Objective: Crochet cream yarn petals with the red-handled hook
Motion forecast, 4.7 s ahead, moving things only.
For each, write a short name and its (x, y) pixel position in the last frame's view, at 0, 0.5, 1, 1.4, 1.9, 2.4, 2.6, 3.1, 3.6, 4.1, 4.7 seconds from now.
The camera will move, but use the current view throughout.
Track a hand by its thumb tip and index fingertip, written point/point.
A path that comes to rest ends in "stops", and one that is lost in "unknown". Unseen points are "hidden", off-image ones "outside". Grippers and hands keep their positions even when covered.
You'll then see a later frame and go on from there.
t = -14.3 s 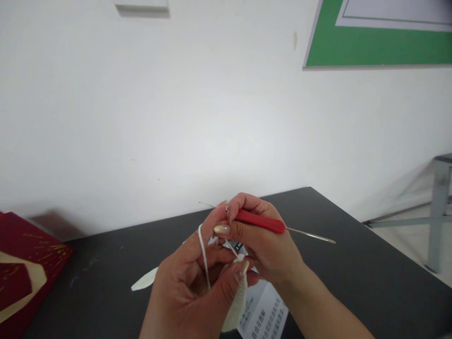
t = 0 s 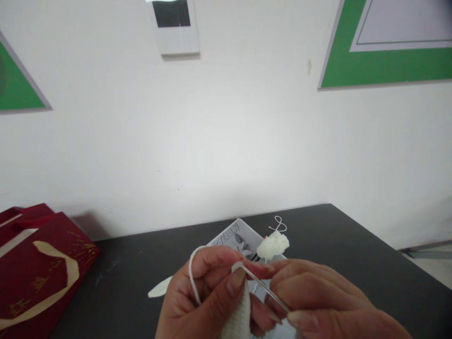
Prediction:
red-handled crochet hook: hidden (318, 304) (342, 306) (349, 308) (314, 295) (285, 281) (297, 295) (350, 310) (345, 295) (330, 305) (329, 321)
cream crochet petal with working yarn: hidden hidden hidden (237, 310) (243, 294) (243, 277) (252, 281) (281, 294) (292, 306) (280, 300) (264, 300)

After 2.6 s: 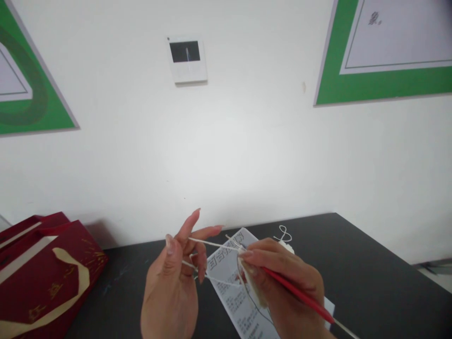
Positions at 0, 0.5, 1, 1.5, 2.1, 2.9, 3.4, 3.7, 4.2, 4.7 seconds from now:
red-handled crochet hook: (297, 294) (339, 304) (333, 290) (324, 301) (321, 313) (307, 298) (295, 253) (294, 257) (295, 257) (284, 251)
cream crochet petal with working yarn: (257, 282) (282, 292) (291, 300) (281, 297) (268, 297) (266, 289) (252, 278) (249, 283) (244, 276) (252, 294)
left hand: (178, 231)/(197, 216) (181, 218)/(189, 214) (218, 228)/(232, 225) (205, 225)/(216, 220) (194, 236)/(207, 290) (272, 255)/(237, 217) (252, 242)/(224, 212) (251, 247)/(223, 217) (245, 245)/(212, 213) (254, 252)/(221, 209)
right hand: (247, 265)/(242, 260) (266, 276)/(258, 275) (262, 273)/(259, 275) (259, 273)/(247, 268) (256, 280)/(248, 274) (254, 262)/(251, 254) (288, 228)/(276, 242) (276, 248)/(284, 251) (275, 254)/(282, 250) (273, 249)/(271, 243)

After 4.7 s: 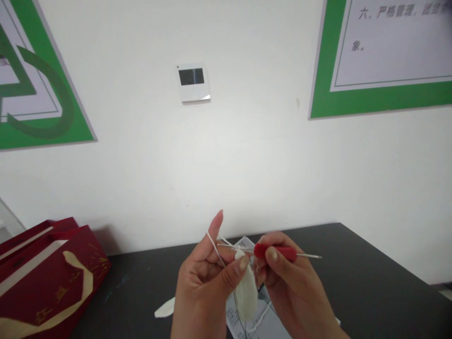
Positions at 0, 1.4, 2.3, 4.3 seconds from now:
red-handled crochet hook: (275, 252) (260, 242) (269, 245) (272, 247)
cream crochet petal with working yarn: (245, 290) (242, 296) (250, 300) (253, 297)
left hand: (248, 252)/(220, 214) (249, 258)/(230, 221) (260, 262)/(229, 224) (260, 262)/(234, 223)
right hand: (266, 250)/(264, 245) (260, 232)/(255, 238) (273, 234)/(267, 240) (270, 241)/(267, 240)

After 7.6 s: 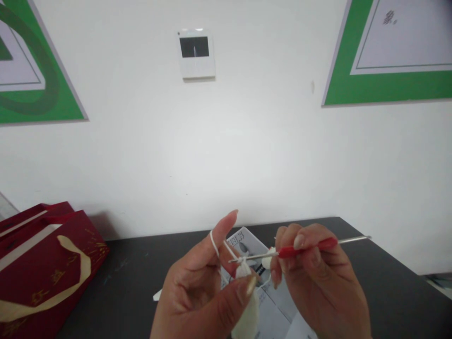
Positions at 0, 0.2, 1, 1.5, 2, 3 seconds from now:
red-handled crochet hook: (307, 248) (313, 244) (330, 254) (348, 263) (313, 238) (271, 248)
cream crochet petal with working yarn: (246, 311) (245, 314) (246, 322) (249, 324) (252, 324) (251, 313)
left hand: (260, 271)/(234, 220) (263, 280)/(239, 221) (250, 321)/(257, 237) outside/(271, 250) (267, 300)/(255, 245) (267, 271)/(248, 218)
right hand: (309, 246)/(308, 249) (316, 240)/(310, 245) (346, 257)/(336, 265) (361, 272)/(348, 278) (316, 237)/(314, 245) (274, 233)/(271, 241)

